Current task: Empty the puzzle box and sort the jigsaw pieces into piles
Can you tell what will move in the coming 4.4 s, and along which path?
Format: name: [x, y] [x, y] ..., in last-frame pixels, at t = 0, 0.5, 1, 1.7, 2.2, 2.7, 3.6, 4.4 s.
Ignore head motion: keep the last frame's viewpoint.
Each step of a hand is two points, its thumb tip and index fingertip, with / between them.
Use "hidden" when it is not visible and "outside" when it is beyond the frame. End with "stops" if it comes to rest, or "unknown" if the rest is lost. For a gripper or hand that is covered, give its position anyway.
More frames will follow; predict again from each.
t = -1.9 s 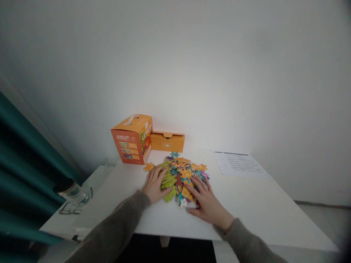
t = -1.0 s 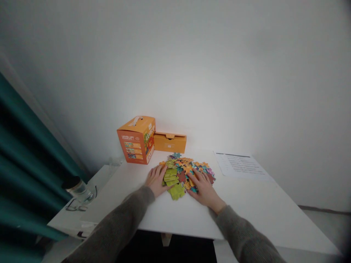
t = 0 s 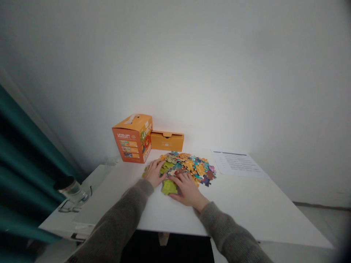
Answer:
orange and yellow jigsaw piece: hidden hidden hidden [170, 171] [176, 176] [152, 189] hidden [149, 189]
lime green jigsaw piece: hidden hidden hidden hidden hidden hidden [173, 177] [181, 179]
left hand: [164, 173]/[166, 161] [158, 169]/[159, 163] [159, 172]/[162, 167] [165, 166]/[163, 167] [172, 172]/[172, 166] [149, 186]/[149, 186] [171, 173]/[168, 175] [177, 182]/[179, 189]
right hand: [171, 195]/[170, 178] [185, 175]/[186, 172] [191, 169]/[191, 165] [182, 172]/[179, 169] [180, 173]/[178, 177] [183, 176]/[179, 175] [177, 180]/[176, 172] [185, 170]/[184, 176]

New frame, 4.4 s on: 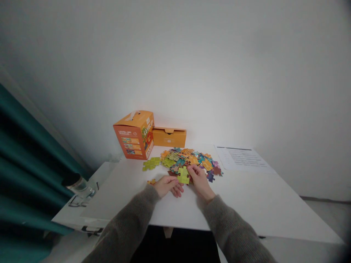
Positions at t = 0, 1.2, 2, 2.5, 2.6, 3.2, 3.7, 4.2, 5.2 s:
lime green jigsaw piece: [184, 175] [144, 177] [137, 187] stops
lime green jigsaw piece: [155, 161] [155, 161] [155, 162] [157, 162] [156, 160] [159, 172] [158, 175] [157, 176] hidden
left hand: [180, 179]/[182, 185] [142, 184]/[144, 171] [151, 169]/[154, 165] [157, 164]/[156, 162] [156, 163]/[156, 158] [158, 176]/[162, 167] [157, 173]/[162, 168] [155, 181]/[160, 171] [176, 171]/[176, 176]

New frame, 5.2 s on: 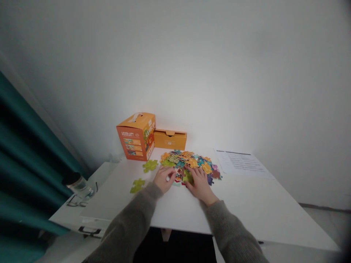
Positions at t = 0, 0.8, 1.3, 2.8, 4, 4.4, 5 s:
green-backed pale jigsaw piece: [187, 175] [180, 170] [177, 170] [186, 178] [211, 158] [208, 152] [205, 150]
right hand: [186, 181]/[186, 168] [184, 170]/[187, 175] [199, 172]/[196, 172] [193, 174]/[193, 179] [215, 158]/[215, 157] [212, 151]/[213, 150] [205, 162]/[204, 161]

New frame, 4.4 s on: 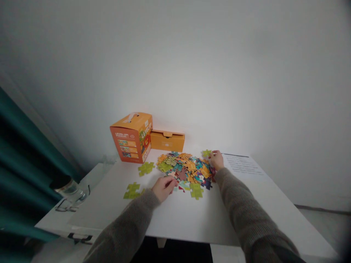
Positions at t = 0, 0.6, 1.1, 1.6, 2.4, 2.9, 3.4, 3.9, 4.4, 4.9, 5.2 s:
dark blue jigsaw piece with orange back: hidden hidden hidden [188, 166] [180, 173] [172, 175] [155, 181] [147, 185] stops
left hand: [177, 181]/[176, 188] [177, 181]/[176, 188] [178, 179]/[177, 185] [173, 166]/[171, 171] [176, 169]/[177, 173] [170, 174]/[169, 172] [146, 187]/[149, 187] [139, 191]/[139, 194] [171, 174]/[171, 179] [181, 175]/[180, 173] [179, 174]/[178, 175]
right hand: [210, 153]/[212, 152] [203, 165]/[203, 163] [200, 164]/[201, 165] [193, 165]/[194, 169] [185, 169]/[186, 177] [185, 170]/[182, 178] [185, 171]/[182, 176] [187, 170]/[184, 175] [185, 178]/[188, 172] [186, 173]/[189, 178] [192, 169]/[186, 173]

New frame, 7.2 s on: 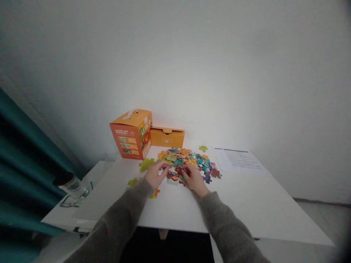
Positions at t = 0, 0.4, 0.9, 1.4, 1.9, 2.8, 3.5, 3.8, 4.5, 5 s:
blue jigsaw piece with orange back: [156, 177] [147, 178] stops
reddish-brown jigsaw piece: [180, 171] [180, 166] [178, 166] [201, 146] stops
light blue jigsaw piece with green back: hidden hidden hidden hidden hidden hidden [180, 164] [178, 166] [183, 160] [203, 150]
left hand: [168, 169]/[170, 167] [177, 167]/[175, 171] [172, 164]/[173, 170] [171, 165]/[170, 169] [166, 162]/[166, 164] [147, 171]/[149, 166] [178, 164]/[178, 164] [173, 160]/[176, 161] [167, 160]/[168, 160] [168, 161]/[170, 161]
right hand: [182, 171]/[182, 169] [185, 167]/[187, 170] [187, 165]/[188, 169] [205, 148]/[207, 149] [184, 159]/[181, 157] [176, 169]/[173, 161] [185, 163]/[183, 171] [185, 164]/[186, 171] [190, 163]/[187, 159] [204, 150]/[203, 147]

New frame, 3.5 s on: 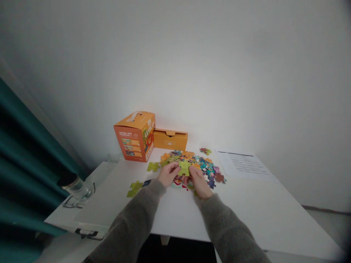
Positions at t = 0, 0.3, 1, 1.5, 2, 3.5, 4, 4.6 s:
light blue jigsaw piece with green back: [184, 169] [182, 170] [187, 164] [207, 153] [209, 151] stops
green, yellow and red jigsaw piece: hidden hidden hidden hidden hidden [187, 172] [169, 181] [148, 190]
left hand: [182, 168]/[182, 168] [176, 164]/[179, 165] [170, 163]/[171, 163] [172, 164]/[173, 165] [167, 162]/[168, 161] [184, 171]/[182, 177] [169, 178]/[171, 173] [151, 184]/[156, 178]
right hand: [189, 167]/[186, 175] [188, 168]/[189, 175] [194, 167]/[191, 163] [208, 153]/[207, 150] [197, 162]/[194, 161] unknown

